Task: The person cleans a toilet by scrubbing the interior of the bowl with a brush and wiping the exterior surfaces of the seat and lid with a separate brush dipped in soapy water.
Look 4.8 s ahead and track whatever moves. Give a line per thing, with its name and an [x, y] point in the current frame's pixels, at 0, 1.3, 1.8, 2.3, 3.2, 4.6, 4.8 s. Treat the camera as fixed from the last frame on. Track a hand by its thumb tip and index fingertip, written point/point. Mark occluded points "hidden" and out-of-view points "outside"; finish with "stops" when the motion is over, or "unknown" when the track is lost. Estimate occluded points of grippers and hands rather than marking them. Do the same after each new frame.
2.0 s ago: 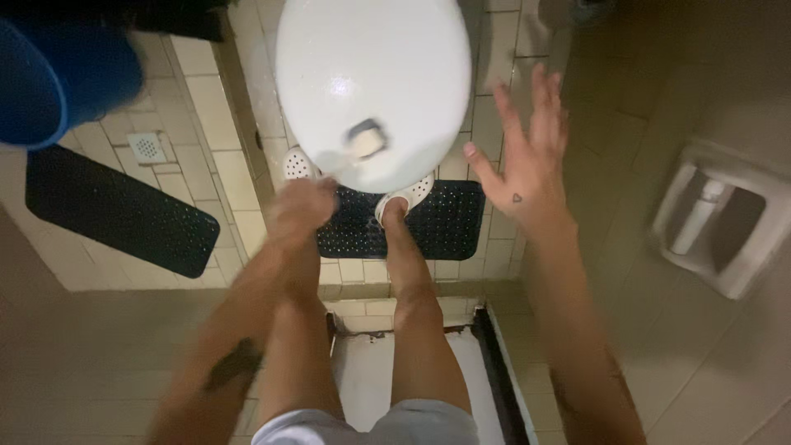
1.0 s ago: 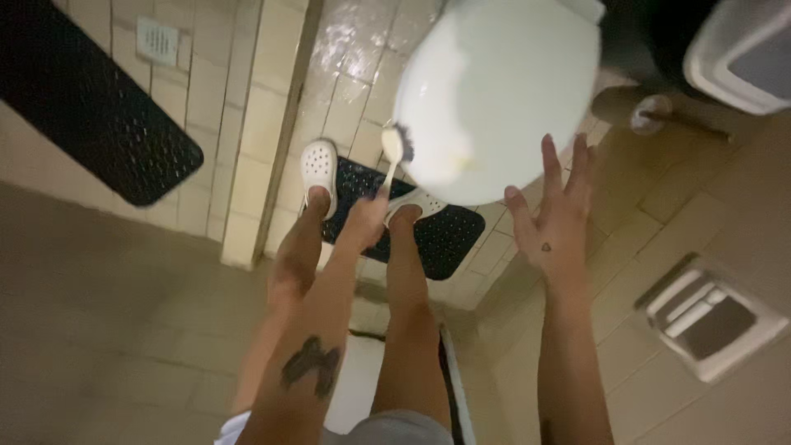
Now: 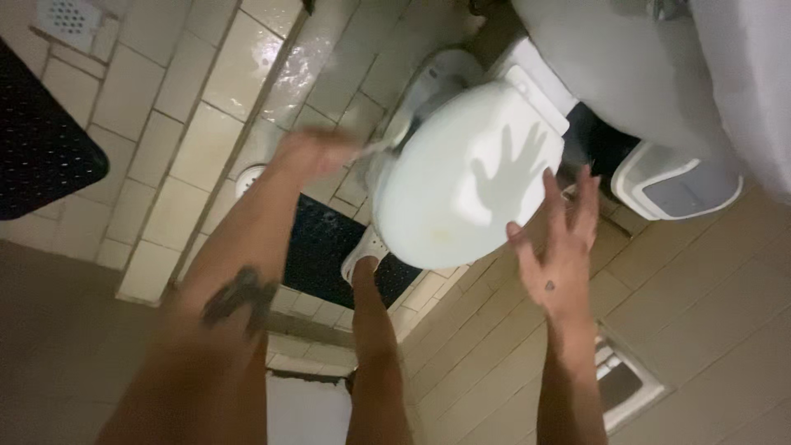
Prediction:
cream scrub brush with dark bristles: [383, 142] [408, 95] [377, 152] [356, 207] [379, 260] hidden hidden
left hand: [382, 147]/[355, 159] [379, 115]/[350, 143] [355, 184]/[340, 209] [352, 230]/[339, 252] [363, 264]/[370, 281] [548, 201]/[530, 183] [549, 192]/[535, 176]
right hand: [509, 224]/[548, 172] [479, 238]/[505, 190] [471, 245]/[496, 198] [493, 249]/[513, 202] [504, 306]/[529, 269] [550, 310]/[573, 296] [551, 310]/[569, 296]

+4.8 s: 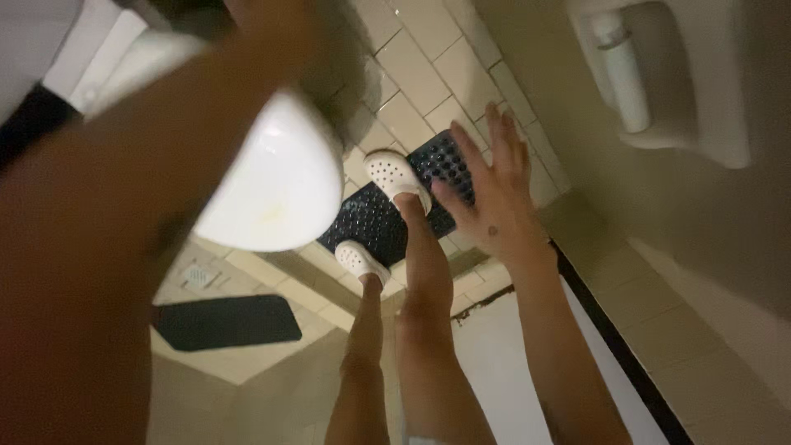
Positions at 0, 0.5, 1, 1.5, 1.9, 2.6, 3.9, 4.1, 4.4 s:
cream scrub brush with dark bristles: hidden [345, 112] [381, 89] [301, 56] [307, 57] [359, 108] [378, 148] [375, 140] [395, 168]
left hand: [359, 48]/[337, 60] [356, 177]/[346, 176] [299, 171]/[302, 176] [282, 168]/[285, 178] [285, 163]/[287, 171] [286, 157]/[289, 164] [287, 184]/[237, 113] [289, 193]/[246, 121] [295, 188]/[257, 118]
right hand: [436, 183]/[459, 123] [362, 157]/[366, 169] [391, 123]/[408, 132] [354, 71]/[366, 90] [362, 49]/[370, 63] [398, 94]/[421, 119] [418, 164]/[427, 169] [433, 165]/[438, 164] [435, 191]/[440, 182]

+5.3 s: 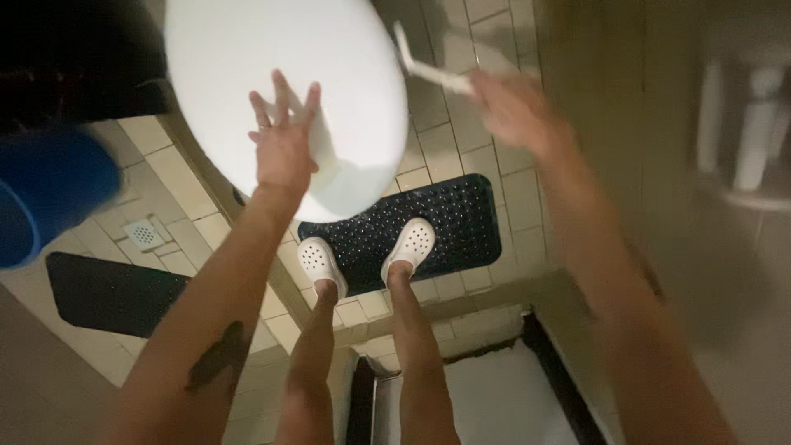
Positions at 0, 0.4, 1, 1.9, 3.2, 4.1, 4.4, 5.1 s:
cream scrub brush with dark bristles: [417, 67] [380, 7] [342, 75] [305, 131] hidden [249, 273] [219, 281] [150, 334]
white toilet lid: [287, 80] [287, 80] [287, 80] [287, 80] [287, 80] [287, 80] [289, 47] [138, 102]
left hand: [306, 168]/[315, 83] [309, 174]/[319, 95] [311, 166]/[268, 125] [306, 187]/[309, 186] unknown
right hand: [475, 99]/[475, 98] [435, 49]/[440, 37] [388, 112]/[392, 97] [425, 124]/[398, 112] [476, 215]/[464, 218] [425, 189]/[422, 200] [409, 47]/[402, 63] outside/[240, 9]

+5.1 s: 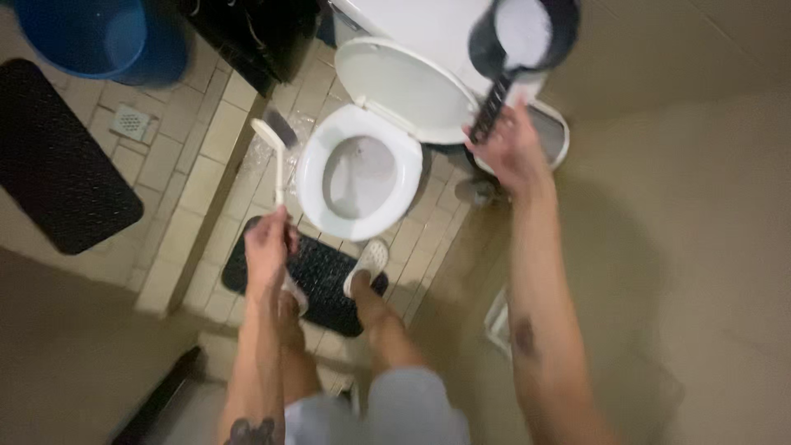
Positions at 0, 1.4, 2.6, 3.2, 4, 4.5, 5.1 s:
cream scrub brush with dark bristles: [279, 157] [405, 258] [389, 66] [362, 40] [349, 61] [341, 51] [372, 67]
black water dipper with long handle: [519, 43] [425, 338] [434, 284] [426, 257] [432, 242] [431, 239] [438, 240]
left hand: [281, 204]/[295, 221] [377, 248]/[378, 241] [361, 96]/[361, 94] [345, 52]/[326, 68] [328, 64]/[313, 74] [323, 56]/[311, 64] [349, 67]/[341, 77]
right hand: [525, 98]/[486, 108] [357, 356]/[361, 361] [327, 301]/[322, 307] [326, 284]/[325, 293] [336, 279]/[333, 290] [336, 272]/[332, 288] [343, 270]/[341, 282]

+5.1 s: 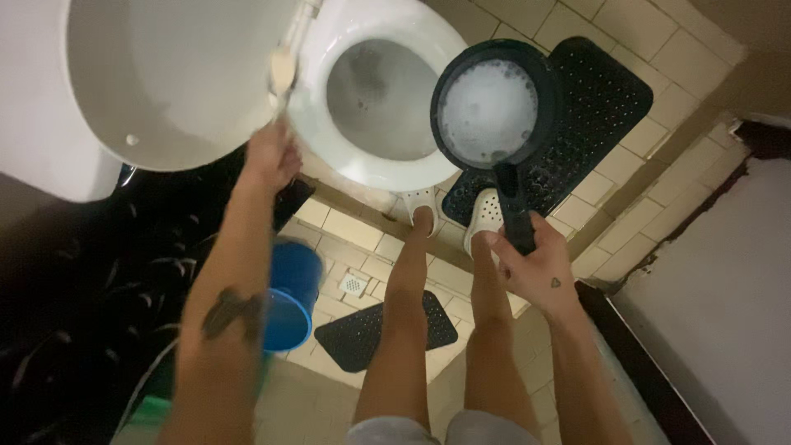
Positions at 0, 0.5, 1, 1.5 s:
cream scrub brush with dark bristles: [281, 91] [299, 49] [319, 35] [316, 26]
black water dipper with long handle: [497, 117] [481, 114] [483, 115] [474, 100]
left hand: [279, 121]/[289, 133] [299, 94]/[305, 110] [312, 80]/[319, 105] [320, 65]/[334, 86]
right hand: [489, 236]/[504, 241] [480, 235]/[495, 239] [485, 234]/[498, 238] [481, 208]/[491, 211]

